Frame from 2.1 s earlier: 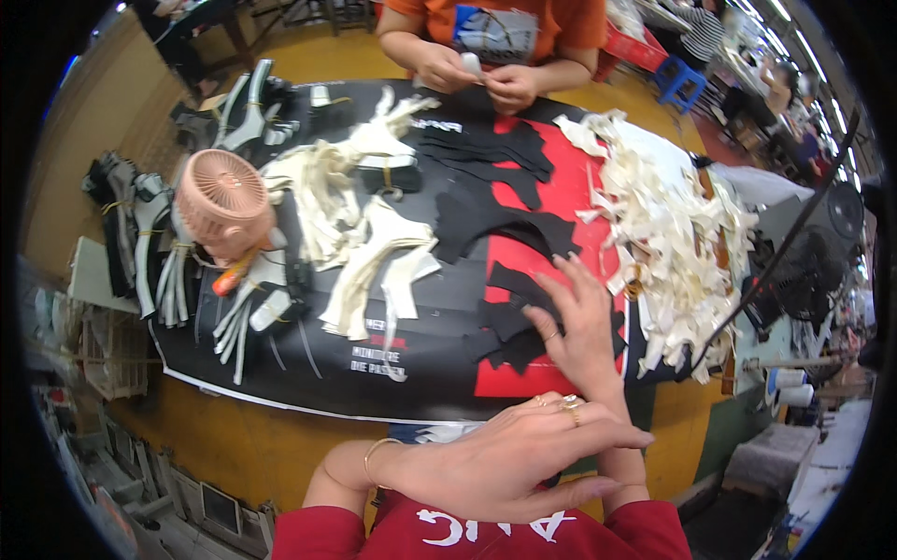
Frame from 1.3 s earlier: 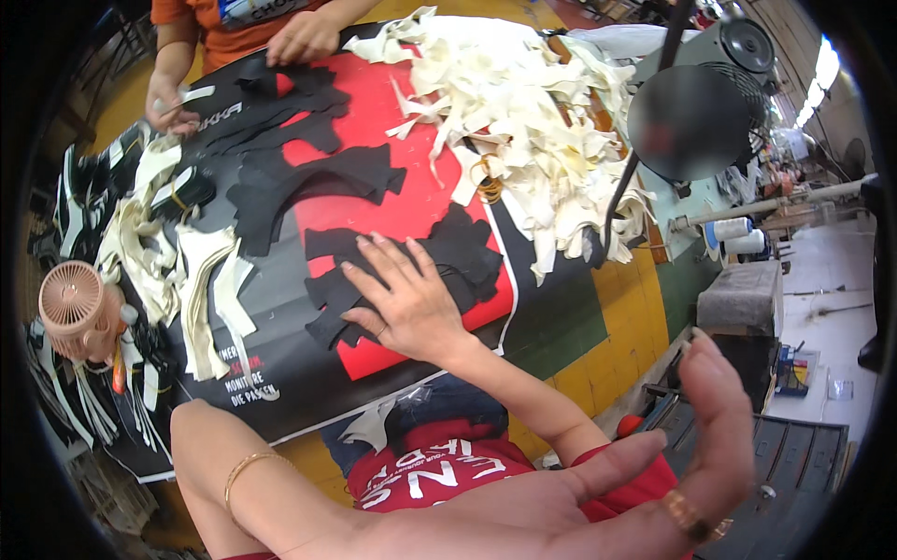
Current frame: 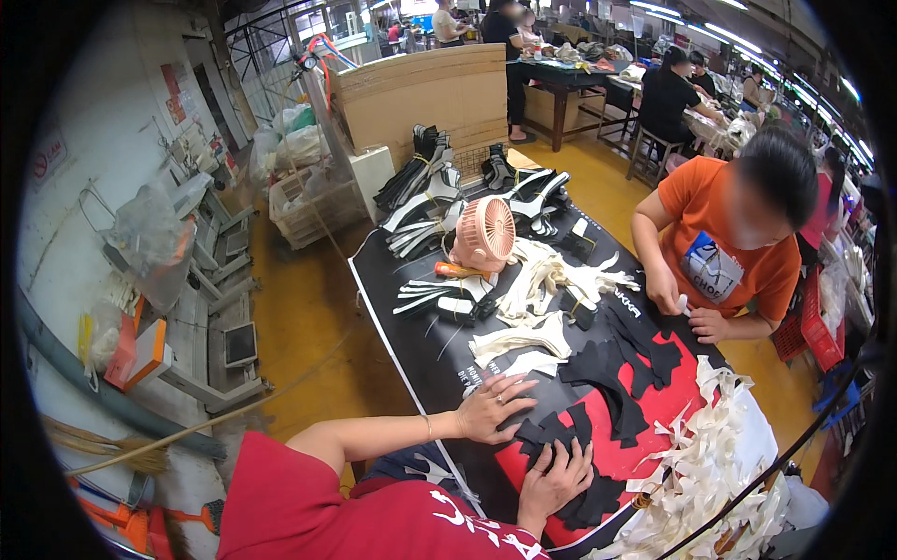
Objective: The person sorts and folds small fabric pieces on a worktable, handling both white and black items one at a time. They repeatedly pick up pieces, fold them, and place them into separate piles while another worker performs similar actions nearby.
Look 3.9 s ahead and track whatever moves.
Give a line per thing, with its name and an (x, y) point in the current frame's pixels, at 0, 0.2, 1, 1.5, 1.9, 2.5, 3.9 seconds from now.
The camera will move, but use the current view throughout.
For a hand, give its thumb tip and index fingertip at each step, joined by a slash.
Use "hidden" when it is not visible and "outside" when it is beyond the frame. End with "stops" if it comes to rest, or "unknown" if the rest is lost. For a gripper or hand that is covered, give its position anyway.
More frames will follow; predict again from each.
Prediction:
stack of cream fabric pieces: (521, 339) (521, 339) (521, 339) (521, 339) (532, 334) (541, 341) (538, 299)
single white fabric strip: (533, 363) (533, 363) (533, 363) (533, 363) (533, 363) (533, 363) (506, 368)
left hand: (516, 426)/(534, 401) (514, 426)/(532, 402) (517, 440)/(537, 422) (534, 384)/(535, 356) (515, 379)/(516, 363) (514, 381)/(518, 334) (493, 368)/(499, 362)
right hand: (549, 447)/(559, 446) (549, 447)/(560, 445) (546, 454)/(555, 459) (555, 459)/(561, 459) (550, 351)/(572, 346) (534, 361)/(558, 351) (516, 384)/(531, 352)

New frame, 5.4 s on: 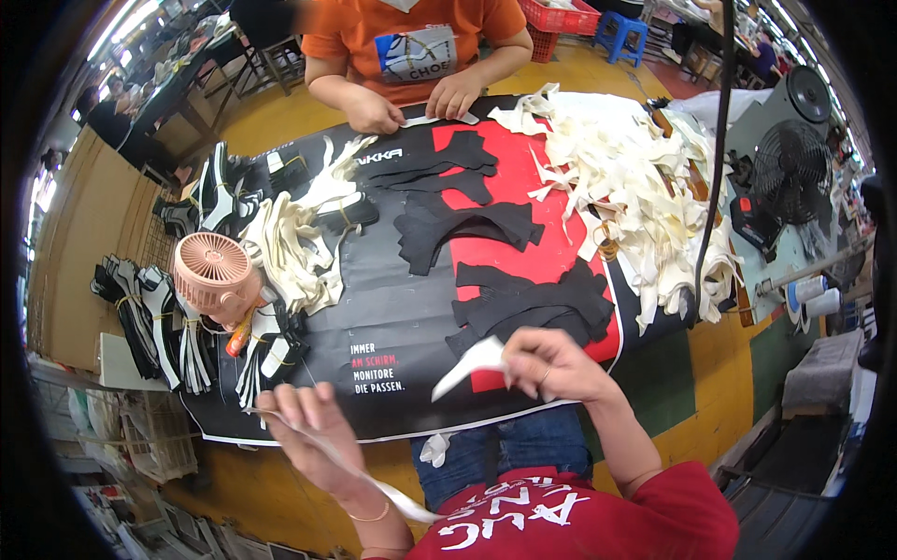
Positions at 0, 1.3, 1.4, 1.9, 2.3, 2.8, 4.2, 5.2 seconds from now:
Y-shaped white fabric piece: hidden hidden hidden hidden hidden hidden (648, 320) (493, 361)
left hand: (269, 424)/(283, 408) (317, 217)/(299, 189) (434, 237)/(439, 202) (636, 286)/(651, 260) (609, 276)/(627, 246) (608, 287)/(630, 248) (523, 390)/(527, 347) (455, 361)/(463, 355)
right hand: (503, 361)/(500, 370) (546, 370)/(552, 360) (620, 339)/(626, 332) (693, 282)/(701, 284) (693, 281)/(699, 286) (709, 256)/(717, 232) (660, 331)/(644, 331) (600, 350)/(588, 372)

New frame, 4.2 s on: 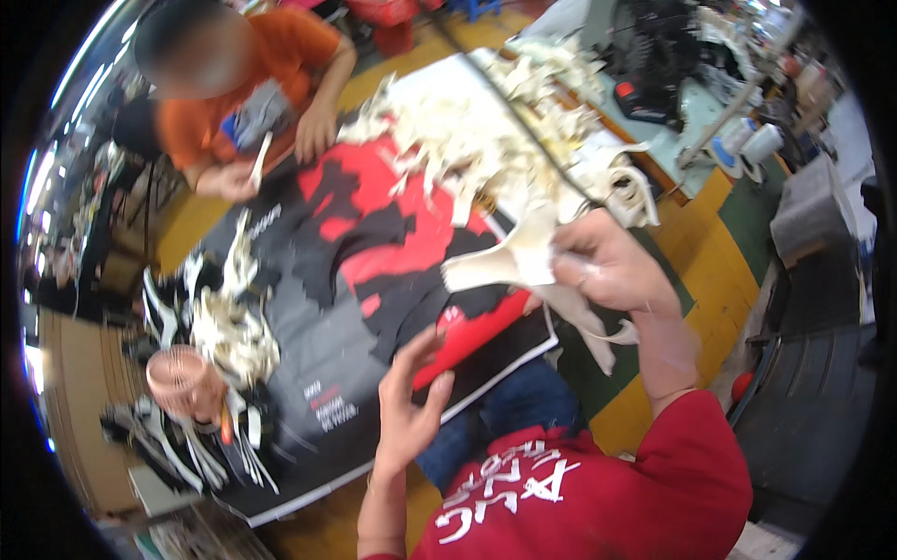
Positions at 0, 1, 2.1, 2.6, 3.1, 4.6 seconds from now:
pile of black fabric pieces: (421, 301) (421, 301) (326, 321) stops
Y-shaped white fabric piece: (524, 258) (410, 357) (334, 377) (417, 326) (438, 335) (535, 281)
left hand: (447, 372)/(433, 332) (380, 370)/(390, 361) (311, 401)/(318, 384) (401, 345)/(404, 331) (433, 352)/(421, 332) (482, 290)/(483, 280)
right hand: (541, 263)/(527, 270) (500, 306)/(502, 331) (327, 336)/(314, 302) (456, 329)/(430, 289) (464, 337)/(454, 330) (536, 250)/(540, 245)

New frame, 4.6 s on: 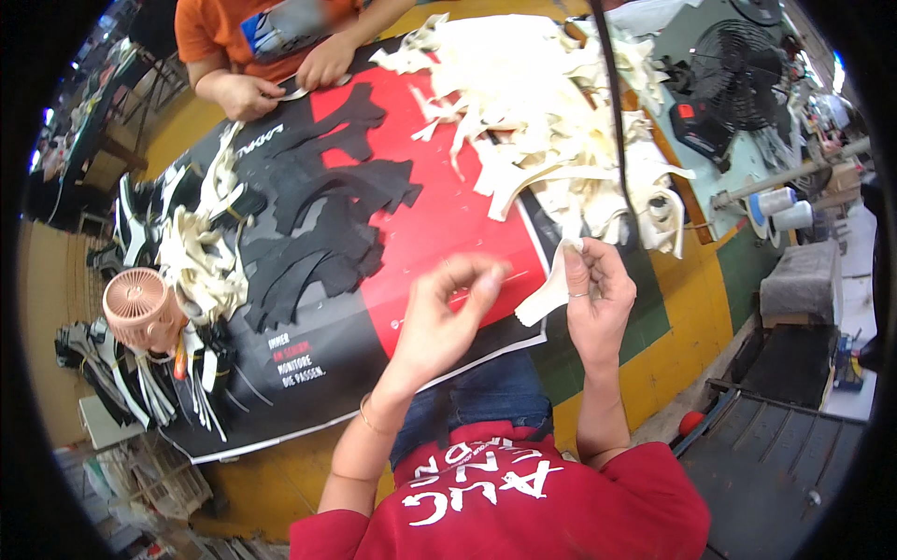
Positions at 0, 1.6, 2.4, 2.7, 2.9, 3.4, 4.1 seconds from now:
Y-shaped white fabric piece: (555, 283) (508, 307) (505, 308) (502, 311) (471, 322) (419, 385) (480, 378)
left hand: (496, 277)/(498, 265) (466, 340)/(469, 320) (469, 346)/(473, 331) (460, 345)/(466, 338) (402, 327)/(415, 323) (396, 388)/(409, 380) (440, 401)/(458, 389)
right hand: (566, 250)/(570, 246) (484, 343)/(480, 335) (484, 347)/(482, 341) (482, 351)/(480, 347) (541, 357)/(529, 361) (588, 361)/(561, 327) (520, 340)/(526, 344)

